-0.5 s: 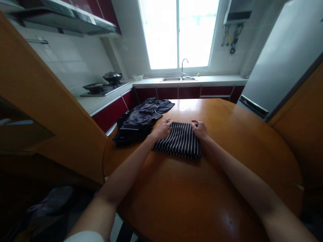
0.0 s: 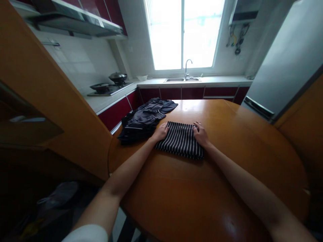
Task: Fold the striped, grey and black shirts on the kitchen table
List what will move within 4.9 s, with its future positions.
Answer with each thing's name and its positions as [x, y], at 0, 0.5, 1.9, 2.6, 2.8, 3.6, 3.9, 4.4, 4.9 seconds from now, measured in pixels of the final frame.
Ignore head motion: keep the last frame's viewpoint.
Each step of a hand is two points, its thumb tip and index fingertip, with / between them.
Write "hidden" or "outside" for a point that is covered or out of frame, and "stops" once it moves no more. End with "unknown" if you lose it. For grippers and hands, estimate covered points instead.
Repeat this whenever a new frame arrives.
left hand: [167, 127]/[168, 124] [162, 130]/[162, 132] [176, 131]/[174, 126] [164, 130]/[164, 131] [163, 129]/[163, 131] [163, 130]/[164, 130] [174, 131]/[176, 126] stops
right hand: [194, 126]/[193, 123] [193, 137]/[191, 133] [200, 128]/[203, 126] [204, 135]/[203, 134] [203, 135]/[203, 134] [204, 135]/[203, 134] [199, 135]/[195, 130] [192, 153]/[182, 144] [190, 152]/[183, 145]

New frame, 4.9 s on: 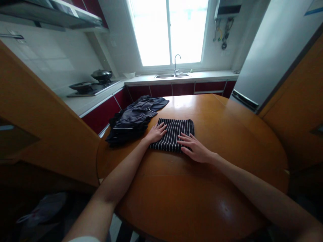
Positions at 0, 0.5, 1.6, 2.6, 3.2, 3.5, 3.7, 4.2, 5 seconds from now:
black and white striped shirt: [174, 134] [174, 135] [172, 135] [218, 122] [237, 118] [236, 117] [238, 117] [241, 119] [241, 119]
left hand: [167, 130]/[166, 125] [166, 130]/[166, 125] [156, 129]/[156, 131] [205, 120]/[202, 121] [223, 117]/[221, 117] unknown
right hand: [183, 148]/[176, 142] [184, 124]/[187, 121] [192, 134]/[192, 133] [239, 122]/[237, 120] [257, 114]/[256, 114] [251, 115]/[253, 115] [251, 120]/[256, 119] [192, 134]/[196, 128] [191, 136]/[192, 131]

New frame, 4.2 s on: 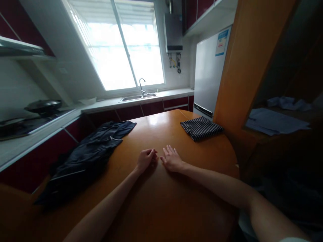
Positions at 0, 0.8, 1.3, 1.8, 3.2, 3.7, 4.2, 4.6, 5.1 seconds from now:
grey polo shirt with white trim: [88, 153] [88, 153] [88, 153] [88, 153] [88, 153] [94, 151] [98, 152] [121, 152] [141, 157]
left hand: [157, 149]/[157, 154] [153, 161]/[154, 164] [153, 162]/[154, 164] [153, 161]/[154, 163] [118, 151]/[120, 150] [97, 158]/[98, 154] [118, 149]/[121, 149] [146, 156]/[149, 158] [130, 149]/[131, 149]

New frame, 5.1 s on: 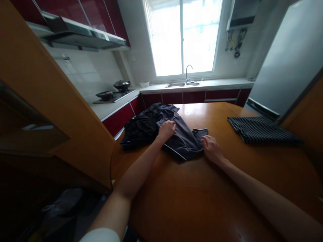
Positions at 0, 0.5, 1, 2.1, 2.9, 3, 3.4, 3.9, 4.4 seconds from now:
grey polo shirt with white trim: [180, 137] [177, 137] [181, 133] [191, 136] [199, 130] [199, 136] [200, 143] [198, 138] [197, 136]
left hand: [176, 127]/[175, 127] [166, 130]/[164, 123] [196, 142]/[208, 135] [172, 135]/[173, 134] [198, 143]/[203, 133] [210, 161]/[219, 151] [186, 137]/[186, 133] unknown
right hand: [203, 140]/[201, 137] [191, 152]/[188, 146] [211, 131]/[207, 130] [225, 133]/[224, 133] [235, 126]/[235, 128] [240, 125]/[239, 126] [210, 139]/[213, 135] [225, 133]/[221, 127] [229, 133]/[228, 130]

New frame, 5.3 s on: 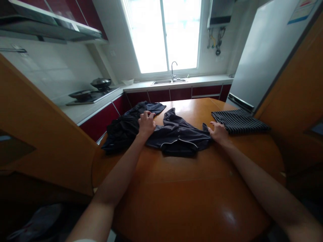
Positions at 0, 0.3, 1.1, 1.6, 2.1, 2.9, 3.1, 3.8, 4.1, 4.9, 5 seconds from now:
grey polo shirt with white trim: [178, 133] [178, 132] [186, 141] [185, 140] [183, 154] [183, 163] [185, 167] [185, 166] [185, 162] [186, 156] [186, 156]
left hand: [154, 122]/[156, 117] [182, 151]/[188, 143] [175, 135]/[178, 135] [173, 142]/[175, 133] [160, 162]/[162, 158] [163, 124]/[163, 124] [169, 120]/[168, 120] [181, 119]/[181, 119] [174, 109]/[176, 111] [167, 111]/[165, 111] [166, 111]/[164, 110]
right hand: [209, 127]/[210, 124] [211, 129]/[209, 126] [217, 123]/[214, 123] [208, 143]/[206, 142] [209, 164]/[214, 166] [191, 120]/[192, 122] [206, 119]/[206, 120] [207, 119]/[206, 120] [209, 113]/[207, 113] [206, 112]/[205, 111] [206, 112]/[205, 111]

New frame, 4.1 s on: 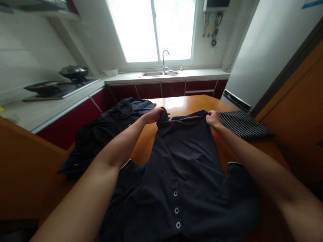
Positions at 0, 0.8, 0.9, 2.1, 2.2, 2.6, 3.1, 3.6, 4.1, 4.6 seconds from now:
grey polo shirt with white trim: [180, 176] [180, 167] [181, 167] [178, 149] [178, 149] [178, 149] [186, 160] [188, 167] [185, 163] [186, 163]
left hand: [165, 110]/[168, 113] [157, 112]/[155, 112] [155, 113]/[154, 111] [152, 142]/[155, 136] [145, 151]/[150, 144] [120, 197]/[129, 186] [113, 219]/[124, 221] [126, 182]/[131, 172] [125, 173]/[122, 172] [152, 199]/[158, 190]
right hand: [207, 116]/[205, 116] [204, 114]/[202, 113] [203, 113]/[202, 112] [207, 129]/[204, 126] [220, 134]/[216, 131] [242, 157]/[244, 151] [263, 164]/[261, 158] [255, 174]/[253, 167] [249, 162]/[249, 162] [257, 165]/[258, 164]

